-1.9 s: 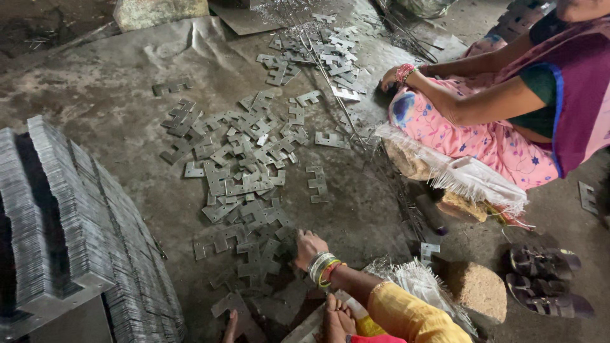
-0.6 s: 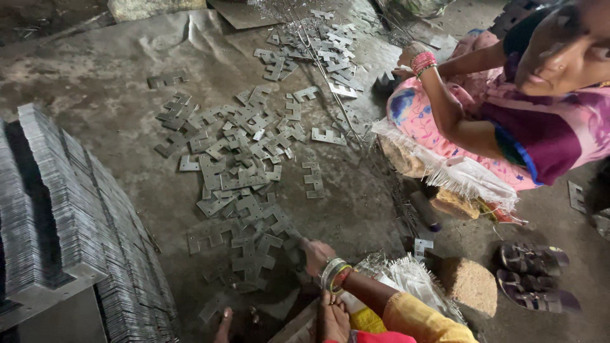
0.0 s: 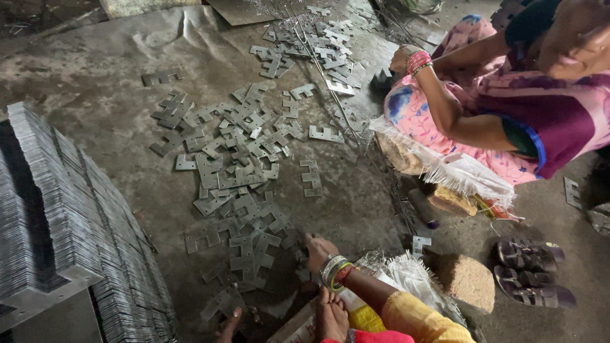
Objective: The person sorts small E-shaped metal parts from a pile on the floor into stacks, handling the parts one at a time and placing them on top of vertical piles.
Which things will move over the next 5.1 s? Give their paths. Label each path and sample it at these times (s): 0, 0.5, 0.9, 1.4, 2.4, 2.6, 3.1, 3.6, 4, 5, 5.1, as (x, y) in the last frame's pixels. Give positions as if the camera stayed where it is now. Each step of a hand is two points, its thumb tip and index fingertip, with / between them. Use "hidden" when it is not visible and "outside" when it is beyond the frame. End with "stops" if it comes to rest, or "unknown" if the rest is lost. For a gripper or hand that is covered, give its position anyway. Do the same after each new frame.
small stack of E-shaped metal plates: (234, 313) (235, 314) (234, 316) (232, 326) (232, 328) (228, 333) (228, 340) outside outside outside outside
E-shaped metal plate: hidden hidden hidden hidden (308, 249) (294, 247) (270, 280) hidden hidden hidden hidden
left hand: (323, 284)/(330, 297) (322, 287)/(331, 296) (321, 287)/(329, 294) (230, 322)/(235, 316) (226, 330)/(234, 317) (220, 341)/(232, 324) (215, 336)/(229, 317) outside/(222, 330) (194, 337)/(208, 325) outside/(189, 327) outside/(188, 326)
right hand: (312, 257)/(308, 241) (316, 254)/(319, 232) (315, 257)/(321, 228) (316, 252)/(327, 226) (324, 228)/(319, 226) (315, 233)/(305, 227) (278, 260)/(273, 251) (237, 224)/(246, 211) (248, 232)/(249, 228) (238, 293)/(225, 294) (239, 291)/(223, 292)

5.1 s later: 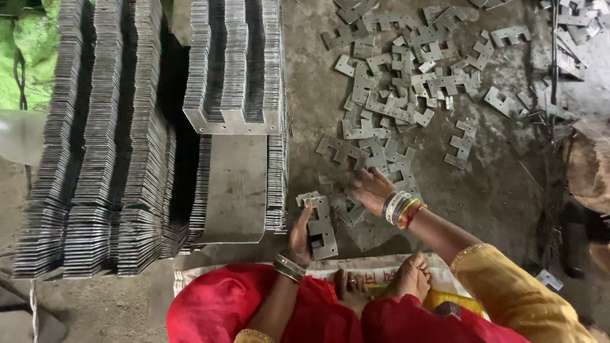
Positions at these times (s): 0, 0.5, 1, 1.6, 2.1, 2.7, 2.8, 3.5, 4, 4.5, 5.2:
small stack of E-shaped metal plates: (318, 227) (328, 227) (320, 227) (320, 232) (320, 230) (319, 226) (319, 225) (325, 222) (327, 218) (331, 220) (334, 221)
E-shaped metal plate: (340, 151) (340, 151) (340, 151) (340, 151) (340, 151) (342, 166) (340, 191) hidden hidden hidden hidden
left hand: (306, 206)/(317, 201) (295, 203)/(320, 199) (299, 218)/(300, 201) (305, 216)/(316, 211) (307, 214)/(319, 211) (307, 214)/(315, 208) (305, 212)/(315, 207) (301, 206)/(319, 202) (311, 203)/(330, 207) (316, 209)/(328, 209) (315, 215)/(328, 215)
right hand: (368, 200)/(354, 193) (367, 192)/(345, 176) (389, 199)/(374, 188) (341, 204)/(353, 169) (347, 200)/(343, 184) (343, 172)/(347, 167) (346, 193)/(340, 178) (362, 199)/(356, 180) (394, 190)/(401, 177) (391, 161)/(391, 137) (384, 158)/(386, 137)

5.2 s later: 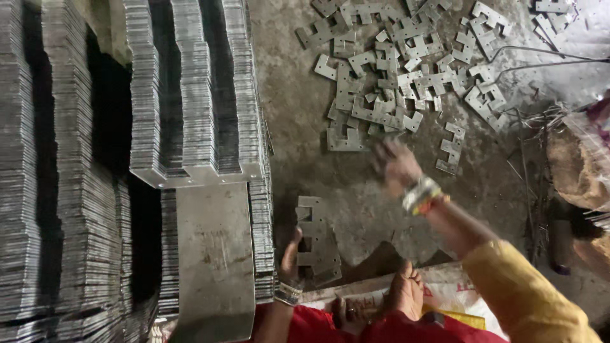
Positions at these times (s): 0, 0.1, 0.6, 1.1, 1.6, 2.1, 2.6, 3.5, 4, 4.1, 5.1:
E-shaped metal plate: (349, 142) (349, 142) (349, 142) (349, 142) (349, 142) (349, 142) (349, 142) (341, 177) hidden hidden hidden
left hand: (295, 236)/(310, 234) (298, 245)/(304, 235) (303, 240)/(312, 234) (308, 227)/(321, 224) (300, 229)/(313, 225) (305, 231)/(314, 227) (300, 230)/(311, 226) (295, 225)/(306, 219) (295, 225)/(305, 220) (295, 225)/(305, 219) (304, 226)/(296, 217)
right hand: (370, 172)/(372, 147) (376, 138)/(374, 114) (370, 111)/(363, 102) (396, 202)/(383, 182) (401, 165)/(400, 135) (387, 201)/(382, 192) (350, 156)/(370, 142) (337, 191)/(334, 163) (362, 186)/(365, 177) (364, 196)/(365, 179) (412, 219)/(420, 211)

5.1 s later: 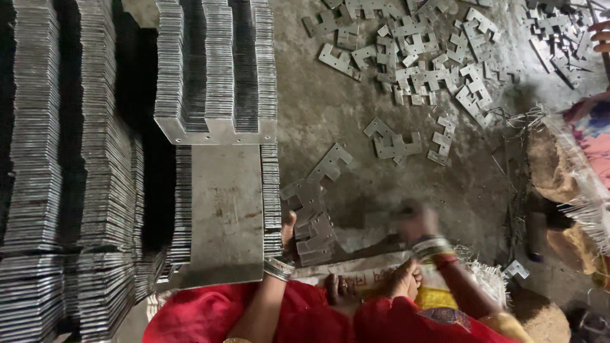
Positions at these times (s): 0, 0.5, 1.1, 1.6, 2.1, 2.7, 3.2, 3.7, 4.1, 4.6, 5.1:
small stack of E-shaped metal plates: (313, 225) (316, 243) (350, 223) (371, 232) (358, 223) (362, 224) (355, 226) (372, 229) (206, 213) (216, 162) (189, 168)
E-shaped metal plate: (399, 147) (399, 147) (399, 147) (399, 147) (399, 147) (399, 147) (399, 147) (399, 147) (399, 147) (399, 147) (358, 120)
left hand: (297, 216)/(289, 208) (295, 230)/(313, 223) (349, 228)/(341, 208) (364, 250)/(355, 221) (335, 210)/(323, 192) (340, 205)/(337, 196) (328, 240)/(345, 202) (311, 266)/(339, 197) (183, 250)/(107, 135) (202, 188)/(83, 82) (343, 281)/(342, 217)
right hand: (400, 211)/(408, 204) (364, 228)/(361, 210) (374, 233)/(374, 210) (369, 247)/(375, 210) (356, 244)/(376, 199) (357, 249)/(384, 200) (381, 246)/(378, 207) (376, 227)/(410, 173) (260, 224)/(249, 160) (244, 192)/(280, 119) (355, 148)/(365, 113)

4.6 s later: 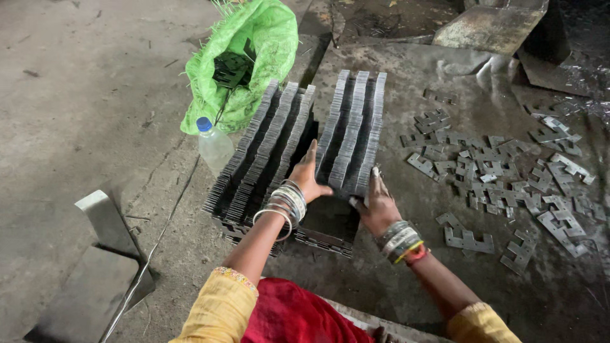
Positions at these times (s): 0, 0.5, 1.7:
small stack of E-shaped metal plates: (344, 178) (332, 178) (332, 178)
E-shaped metal plate: (395, 239) (395, 239) (433, 254)
E-shaped metal plate: (470, 242) (437, 206) hidden
left hand: (332, 192)/(311, 136) (396, 226)/(398, 183) (402, 298)/(412, 299)
right hand: (351, 200)/(379, 166) (426, 207)/(436, 188) (447, 277)/(447, 256)

